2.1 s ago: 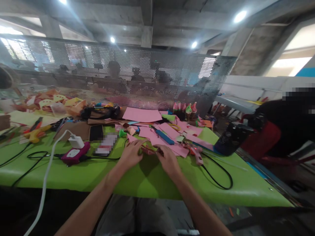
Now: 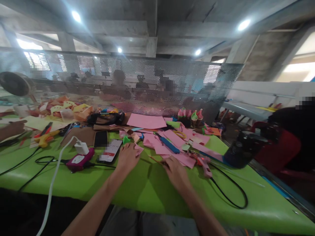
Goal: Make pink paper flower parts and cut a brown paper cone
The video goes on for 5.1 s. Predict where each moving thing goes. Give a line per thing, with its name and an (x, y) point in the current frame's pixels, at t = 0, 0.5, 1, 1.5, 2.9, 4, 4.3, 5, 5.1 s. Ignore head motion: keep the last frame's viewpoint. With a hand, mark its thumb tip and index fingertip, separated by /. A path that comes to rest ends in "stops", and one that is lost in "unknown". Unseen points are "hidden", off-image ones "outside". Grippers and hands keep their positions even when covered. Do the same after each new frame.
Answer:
yellow pencil: (157, 161) (156, 156) (153, 158) (152, 162) (167, 153) (158, 162) (153, 168) (156, 178) (157, 178)
pink paper triangle: (138, 150) (147, 166) (146, 166) (147, 166) (153, 160) (152, 174) (152, 173) (151, 171) (151, 170)
left hand: (139, 154)/(139, 152) (144, 178)/(151, 169) (142, 181)/(144, 170) (141, 172)/(145, 171) (149, 163)/(156, 151) (143, 178)/(150, 177) (147, 181)/(150, 179) (148, 180)/(155, 178) (148, 179)/(154, 179)
right hand: (165, 164)/(161, 163) (162, 163)/(157, 159) (158, 165)/(154, 162) (154, 167)/(152, 166) (160, 159)/(158, 158) (163, 168)/(161, 167) (160, 171)/(158, 172) (160, 183)/(160, 185) (161, 182)/(161, 186)

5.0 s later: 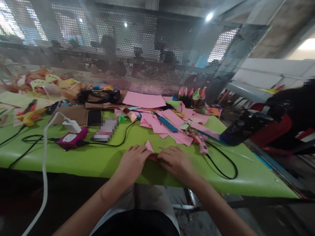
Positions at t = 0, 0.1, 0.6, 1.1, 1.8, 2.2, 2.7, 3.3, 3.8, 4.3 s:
left hand: (146, 156)/(153, 155) (146, 156)/(153, 156) (144, 158)/(153, 158) (152, 156)/(152, 157) (149, 157)/(152, 158) (147, 159)/(153, 158) (147, 163)/(154, 158) (150, 159)/(155, 152) (151, 158)/(155, 149) (148, 163)/(154, 152)
right hand: (159, 160)/(158, 161) (159, 159)/(159, 162) (158, 155)/(159, 157) (160, 155)/(159, 155) (158, 156)/(157, 157) (160, 154)/(158, 157) (158, 158)/(156, 158) (164, 157)/(156, 150) (158, 164)/(152, 153) (158, 161)/(154, 151)

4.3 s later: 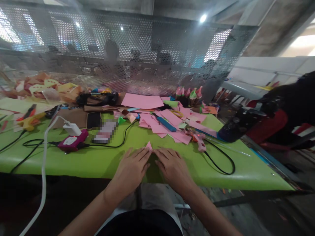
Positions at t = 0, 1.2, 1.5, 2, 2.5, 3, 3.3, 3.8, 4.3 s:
pink paper triangle: (149, 147) (150, 145) (152, 146) (152, 145) (153, 143) (153, 142) (154, 140) (154, 144) (153, 144)
left hand: (148, 163)/(154, 152) (145, 152)/(150, 142) (149, 155)/(153, 145) (150, 149)/(153, 141) (152, 146)/(154, 139) (150, 144)/(154, 138) (150, 141)/(152, 139) (149, 145)/(150, 146) (148, 145)/(147, 147)
right hand: (157, 160)/(153, 151) (155, 155)/(154, 146) (155, 154)/(154, 145) (155, 153)/(154, 143) (156, 148)/(154, 141) (159, 146)/(155, 141) (160, 142)/(156, 141) (159, 145)/(154, 146) (159, 145)/(152, 145)

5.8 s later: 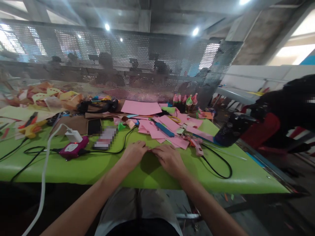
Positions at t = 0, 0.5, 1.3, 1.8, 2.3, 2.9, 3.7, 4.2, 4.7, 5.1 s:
pink paper triangle: (150, 149) (150, 147) (152, 147) (151, 145) (151, 143) (152, 148) (152, 147) (150, 146) (151, 148) (148, 148)
left hand: (145, 150)/(147, 150) (145, 152)/(149, 148) (150, 153)/(149, 146) (149, 153)/(150, 144) (146, 146)/(148, 144) (146, 149)/(149, 148) (150, 152)/(151, 143) (146, 149)/(147, 132) (145, 149)/(151, 143) (142, 145)/(145, 145)
right hand: (157, 153)/(150, 150) (157, 152)/(150, 147) (157, 153)/(153, 146) (154, 152)/(152, 144) (157, 149)/(152, 142) (158, 152)/(154, 148) (156, 154)/(154, 149) (161, 150)/(158, 143) (160, 149)/(157, 150) (161, 151)/(157, 150)

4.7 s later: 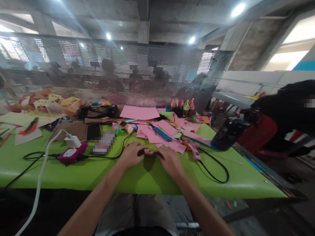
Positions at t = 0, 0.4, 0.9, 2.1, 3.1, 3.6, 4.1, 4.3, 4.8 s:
yellow pencil: (155, 153) (155, 154) (166, 150) hidden hidden hidden hidden hidden hidden
pink paper triangle: (148, 153) (145, 153) (134, 140) hidden hidden hidden hidden hidden hidden
pink paper flower bud: hidden hidden hidden (153, 144) (149, 144) (147, 147) (143, 144) (145, 144) (147, 145)
left hand: (143, 154)/(148, 148) (140, 150)/(143, 150) (133, 139)/(133, 138) (141, 134)/(145, 132) (148, 144)/(152, 140) (147, 144)/(147, 140) (142, 140)/(139, 138) (145, 139)/(143, 138) (146, 138)/(145, 139)
right hand: (157, 154)/(154, 154) (158, 156)/(155, 155) (167, 149)/(164, 142) (155, 138)/(152, 135) (154, 140)/(152, 140) (147, 142)/(145, 139) (149, 144)/(148, 143) (150, 141)/(150, 140) (150, 141)/(149, 141)

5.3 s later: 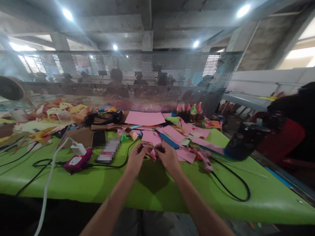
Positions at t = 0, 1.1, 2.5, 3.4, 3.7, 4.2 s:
left hand: (149, 146)/(150, 146) (147, 145)/(146, 149) (143, 143)/(147, 144) (145, 144)/(145, 146) (144, 143)/(143, 147) (148, 146)/(148, 147)

